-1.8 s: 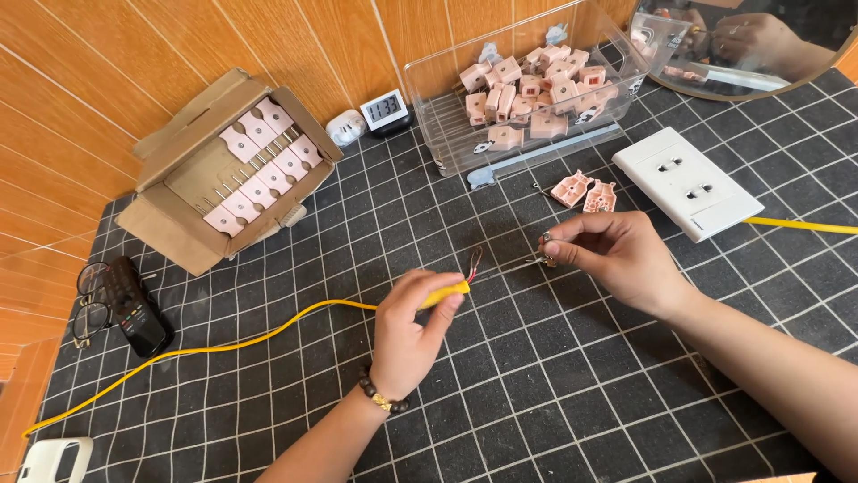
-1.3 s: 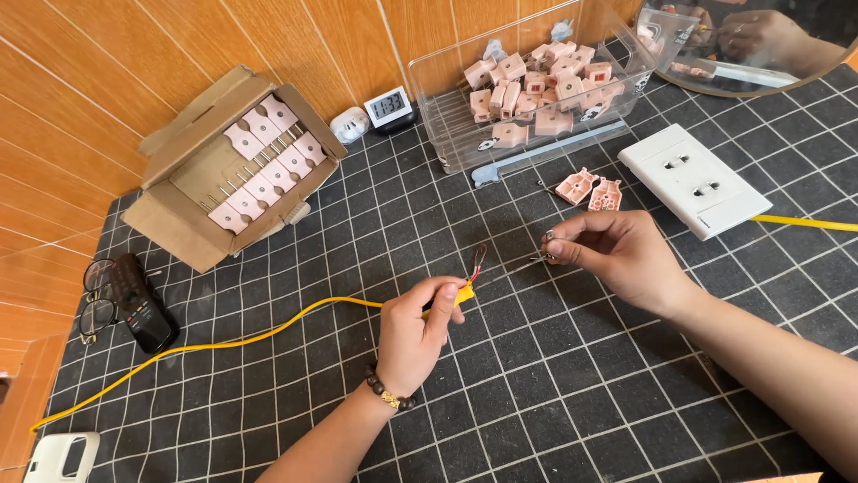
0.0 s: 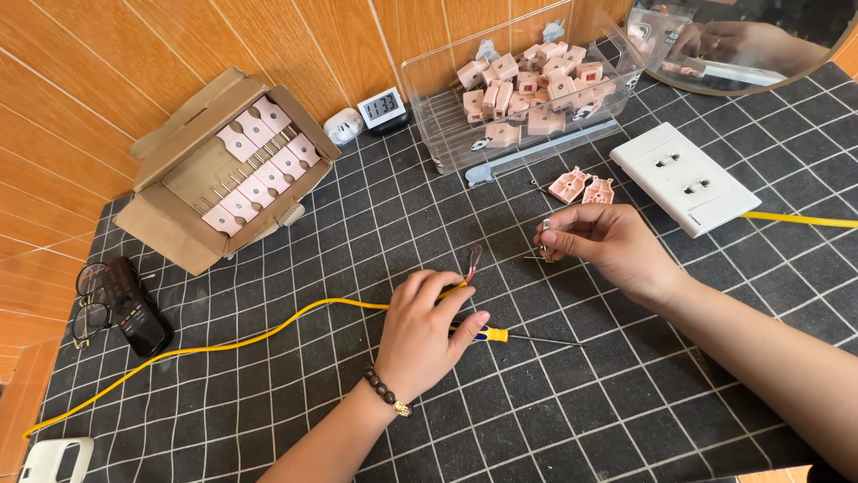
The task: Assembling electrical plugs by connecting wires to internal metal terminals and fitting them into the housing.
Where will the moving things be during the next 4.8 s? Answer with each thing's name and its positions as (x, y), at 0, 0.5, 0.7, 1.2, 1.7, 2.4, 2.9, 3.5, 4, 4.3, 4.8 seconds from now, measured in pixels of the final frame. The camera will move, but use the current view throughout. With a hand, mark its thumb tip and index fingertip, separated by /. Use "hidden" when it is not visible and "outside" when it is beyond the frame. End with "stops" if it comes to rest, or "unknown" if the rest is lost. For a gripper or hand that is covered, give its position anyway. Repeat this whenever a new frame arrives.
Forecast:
yellow electrical cable: (275, 331) (278, 350) stops
metal plug terminal: (544, 241) (527, 269) (523, 272) (510, 283) (510, 284) (509, 283) (507, 283) (508, 292) (518, 264) stops
left hand: (485, 316)/(472, 292) (455, 301)/(474, 276) (458, 302)/(474, 276) (471, 315)/(495, 295) (471, 314)/(502, 297) (474, 317)/(509, 308) (477, 316)/(503, 303) (466, 315)/(501, 303) stops
right hand: (546, 241)/(541, 234) (533, 279)/(525, 269) (530, 294)/(521, 287) (524, 289)/(518, 285) (526, 295)/(530, 305) (517, 304)/(510, 303) (519, 293)/(513, 296) (521, 297)/(520, 283) (531, 276)/(523, 268) (532, 269)/(510, 264) (530, 275)/(523, 267)

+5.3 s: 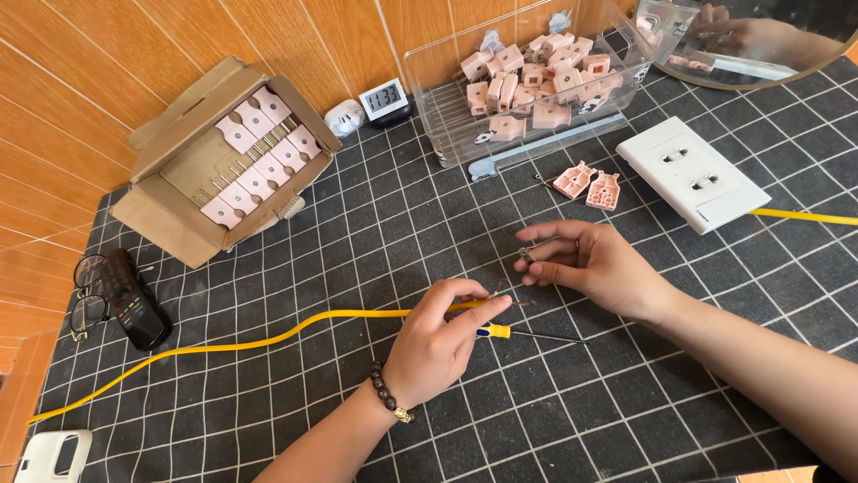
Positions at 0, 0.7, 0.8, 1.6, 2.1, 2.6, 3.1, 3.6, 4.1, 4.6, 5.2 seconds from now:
yellow-handled screwdriver: (500, 331) (500, 331) (500, 331) (500, 331) (500, 331) (500, 331) (501, 328) (449, 277) (452, 290) stops
metal plug terminal: (526, 256) (546, 260) (533, 268) (519, 287) (522, 297) (525, 272) (549, 227) (538, 237) (535, 241) stops
left hand: (469, 313)/(505, 298) (470, 312)/(506, 299) (471, 313)/(507, 299) (483, 318)/(517, 309) (483, 318)/(516, 311) (492, 322)/(524, 310) (503, 334)/(486, 325) (447, 283)/(450, 266) (448, 288)/(453, 279) (443, 282)/(452, 281) (447, 290)/(452, 261)
right hand: (534, 271)/(517, 238) (534, 276)/(534, 274) (535, 269)/(526, 267) (529, 290)/(521, 278) (528, 299)/(519, 296) (529, 271)/(520, 273) (556, 225)/(549, 224) (540, 237)/(533, 238) (537, 241)/(530, 242) stops

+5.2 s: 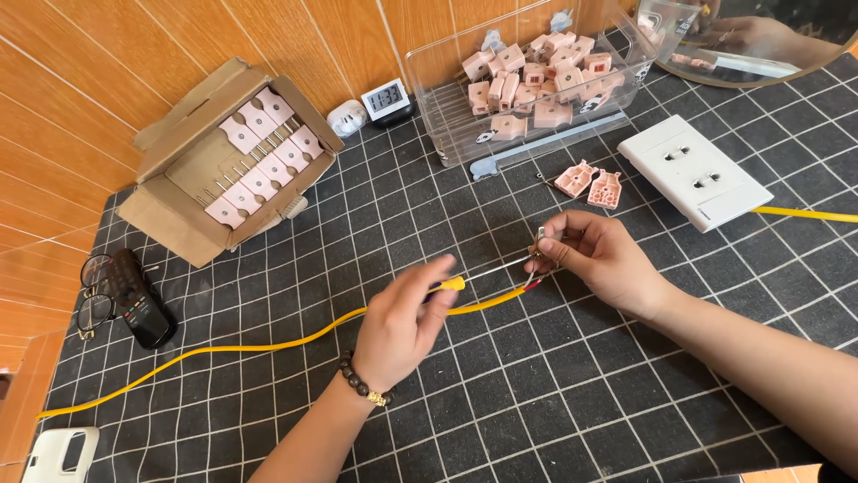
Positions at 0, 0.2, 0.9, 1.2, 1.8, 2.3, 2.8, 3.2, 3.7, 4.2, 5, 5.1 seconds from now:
yellow-handled screwdriver: (454, 283) (456, 285) (459, 288) (463, 288) (460, 342) (457, 330) (453, 326) (452, 325) (456, 331) (457, 332) (451, 274) (446, 274)
metal plug terminal: (538, 243) (538, 242) (539, 247) (539, 246) (539, 243) (519, 230) (512, 224) (506, 221) (516, 229) stops
left hand: (449, 288)/(454, 259) (449, 296)/(466, 296) (457, 299)/(476, 298) (454, 293)/(474, 295) (483, 313)/(482, 303) (475, 307)/(471, 299) (474, 304)/(468, 295) (473, 302)/(467, 293) (478, 310)/(474, 299) (478, 311)/(477, 301) (451, 286)/(442, 265) (443, 281)/(439, 267)
right hand: (539, 243)/(535, 244) (539, 246)/(537, 244) (539, 248)/(536, 249) (539, 245)/(536, 248) (543, 240)/(534, 243) (540, 236)/(528, 230) (540, 236)/(527, 233) (554, 252)/(551, 238) (538, 248)/(536, 246) (543, 243)/(536, 242) stops

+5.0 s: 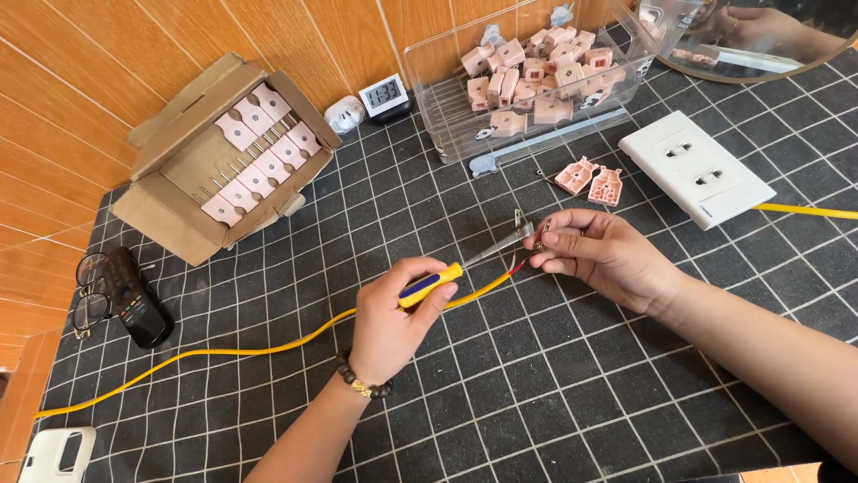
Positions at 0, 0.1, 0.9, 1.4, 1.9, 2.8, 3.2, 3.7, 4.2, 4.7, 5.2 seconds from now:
yellow-handled screwdriver: (450, 272) (445, 272) (452, 281) (460, 285) (448, 283) (457, 284) (428, 258) (421, 268) stops
yellow electrical cable: (292, 345) (293, 345) (293, 340) (294, 341) (295, 339) (293, 339) (293, 339) (287, 345) (279, 351) (280, 352) (284, 361)
metal plug terminal: (517, 224) (518, 224) (520, 230) (526, 232) (521, 228) (524, 222) (516, 231) (506, 233) (493, 234) (496, 236) (507, 236)
metal plug terminal: (542, 235) (542, 235) (539, 240) (537, 247) (540, 240) (543, 242) (538, 243) (530, 255) (508, 245) (511, 249) (526, 255)
pink ribbed plug housing half: (606, 185) (606, 185) (606, 185) (606, 185) (606, 185) (606, 185) (606, 185) (606, 185) (602, 191) (592, 221) (547, 249)
left hand: (450, 284)/(441, 263) (442, 280)/(438, 265) (440, 281)/(446, 252) (451, 295)/(469, 298) (435, 277)/(448, 271) (451, 290)/(458, 273) (429, 266)/(429, 251) (478, 309)/(487, 298) (480, 308)/(485, 302) (480, 312)/(484, 298) (483, 316)/(496, 288)
right hand: (545, 234)/(532, 232) (545, 237)/(531, 233) (542, 247)/(537, 240) (538, 250)/(533, 245) (542, 245)/(536, 240) (544, 245)/(537, 240) (537, 244)/(530, 241) (541, 257)/(527, 247) (625, 192)/(598, 164) (588, 232)/(591, 214) (542, 254)/(531, 236)

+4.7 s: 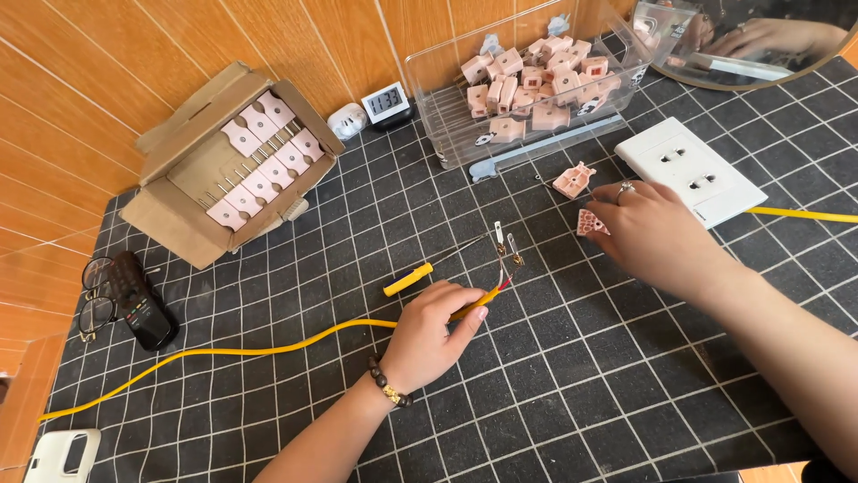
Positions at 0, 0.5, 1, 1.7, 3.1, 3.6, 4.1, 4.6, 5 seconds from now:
yellow electrical cable: (288, 350) (294, 358) (297, 358) (300, 365) (303, 371) (301, 372) (301, 373) stops
metal plug terminal: (499, 237) (509, 236) (519, 230) (512, 232) (512, 256) (483, 290) (483, 293) (488, 294) (491, 295)
metal plug terminal: (513, 250) (528, 255) (538, 242) (541, 244) (535, 249) (506, 281) (506, 285) stops
pink ribbed plug housing half: (591, 223) (548, 249) (537, 255) (537, 257) (532, 267) (507, 300) (508, 307) stops
left hand: (483, 311)/(487, 298) (486, 314)/(499, 287) (480, 306)/(504, 284) (480, 311)/(505, 284) (499, 328)/(527, 302) (496, 301)/(498, 278) (492, 295)/(498, 286) (492, 292)/(496, 284) (491, 292)/(496, 277)
right hand: (588, 233)/(591, 216) (543, 254)/(532, 237) (534, 265)/(510, 245) (528, 264)/(510, 254) (529, 263)/(506, 255) (501, 302)/(482, 312) (493, 304)/(479, 323) (492, 304)/(482, 334) (484, 313)/(483, 336)

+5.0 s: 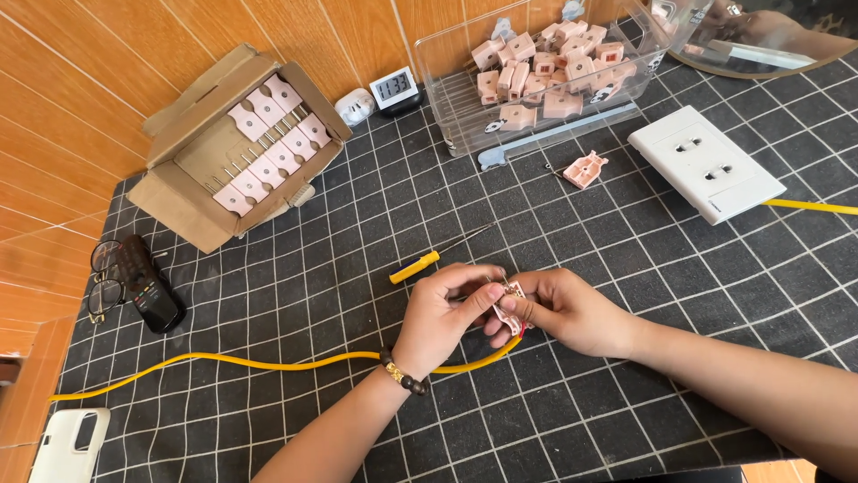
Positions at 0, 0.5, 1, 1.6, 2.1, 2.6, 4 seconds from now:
pink ribbed plug housing half: (511, 306) (515, 294) (513, 302) (513, 298) (513, 294) (513, 295) (521, 280)
pink plug housing half: (585, 169) (585, 169) (561, 200) (449, 271) (464, 269) (466, 278) (513, 277)
left hand: (495, 284)/(500, 269) (548, 224)/(555, 214) (558, 226)/(571, 187) (462, 294)/(472, 265) (461, 284)/(460, 276) (471, 298)/(473, 268) (515, 315)/(513, 278)
right hand: (488, 304)/(486, 327) (497, 289)/(497, 307) (496, 304)/(500, 322) (503, 292)/(491, 311) (505, 286)/(491, 305) (503, 287)/(487, 303) (503, 305)/(486, 291)

